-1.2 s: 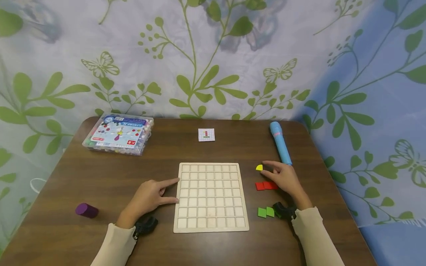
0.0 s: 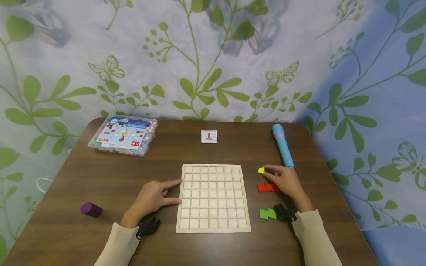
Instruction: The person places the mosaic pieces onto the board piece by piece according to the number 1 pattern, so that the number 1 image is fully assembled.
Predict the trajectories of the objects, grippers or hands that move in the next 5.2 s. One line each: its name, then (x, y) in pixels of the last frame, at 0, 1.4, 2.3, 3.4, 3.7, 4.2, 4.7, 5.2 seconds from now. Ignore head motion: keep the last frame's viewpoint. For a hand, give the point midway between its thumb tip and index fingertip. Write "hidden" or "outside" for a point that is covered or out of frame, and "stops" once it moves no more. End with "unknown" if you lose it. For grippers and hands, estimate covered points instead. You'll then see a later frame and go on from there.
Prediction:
yellow quarter-circle mosaic piece: (261, 170) (239, 163) (208, 172) (204, 178) stops
right hand: (266, 172) (244, 165) (213, 174) (208, 179) (209, 179) (208, 180) (208, 181) (212, 180)

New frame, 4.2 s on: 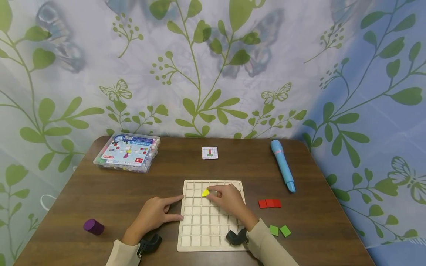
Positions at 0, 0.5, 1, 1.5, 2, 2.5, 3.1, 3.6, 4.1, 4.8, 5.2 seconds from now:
red square mosaic piece: (262, 204) (262, 204) (262, 204) (262, 204) (262, 204) (262, 204) (262, 203) (262, 203) (261, 203) (261, 198) (250, 194)
right hand: (209, 194) (209, 194) (213, 193) (238, 191) (269, 195) (266, 204) (264, 204) (264, 204) (265, 204) (263, 200) (252, 195)

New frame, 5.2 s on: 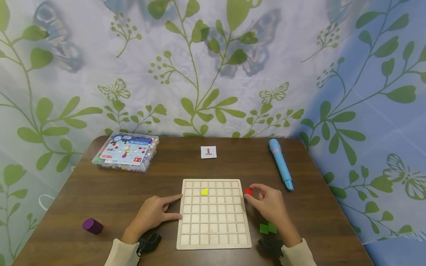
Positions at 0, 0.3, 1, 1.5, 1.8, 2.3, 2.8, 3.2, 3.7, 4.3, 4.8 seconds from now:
red square mosaic piece: (248, 192) (237, 190) (215, 190) stops
right hand: (250, 193) (238, 191) (216, 192) (213, 193) (213, 192) (213, 192) (213, 192) (213, 192) (215, 191) (242, 186) (267, 192)

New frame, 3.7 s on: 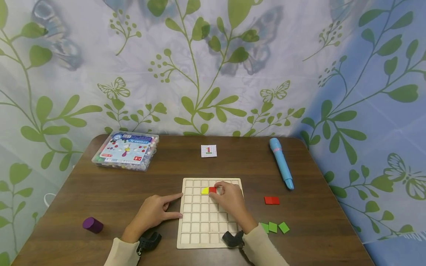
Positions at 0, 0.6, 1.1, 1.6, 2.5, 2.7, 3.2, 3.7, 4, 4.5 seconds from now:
red square mosaic piece: (268, 199) (268, 199) (268, 199) (268, 199) (267, 199) (267, 200) (267, 199) (267, 197) (266, 195) (249, 190)
right hand: (215, 191) (243, 185) (267, 191) (272, 198) (270, 201) (269, 201) (269, 200) (270, 198) (268, 196) (250, 192)

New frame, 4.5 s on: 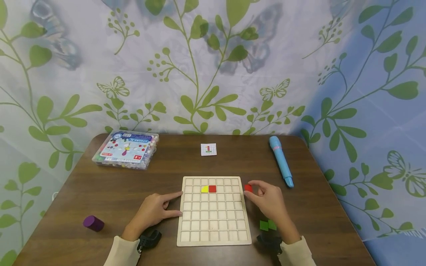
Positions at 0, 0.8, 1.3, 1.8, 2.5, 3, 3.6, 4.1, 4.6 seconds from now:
red square mosaic piece: (248, 188) (217, 194) (212, 195) stops
right hand: (249, 190) (218, 197) (212, 197) (212, 197) (213, 198) (213, 198) (224, 193) (255, 198) (280, 198)

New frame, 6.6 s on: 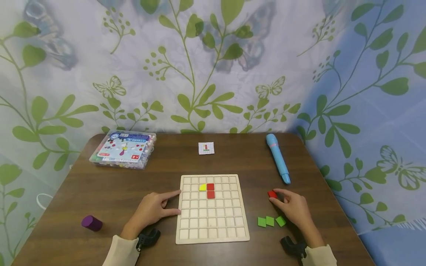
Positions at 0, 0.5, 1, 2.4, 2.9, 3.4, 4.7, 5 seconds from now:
red square mosaic piece: (272, 194) (276, 193) (270, 189) (222, 194) (213, 200) stops
right hand: (275, 195) (279, 194) (273, 191) (223, 196) (215, 202) (212, 204) (213, 202) (221, 199)

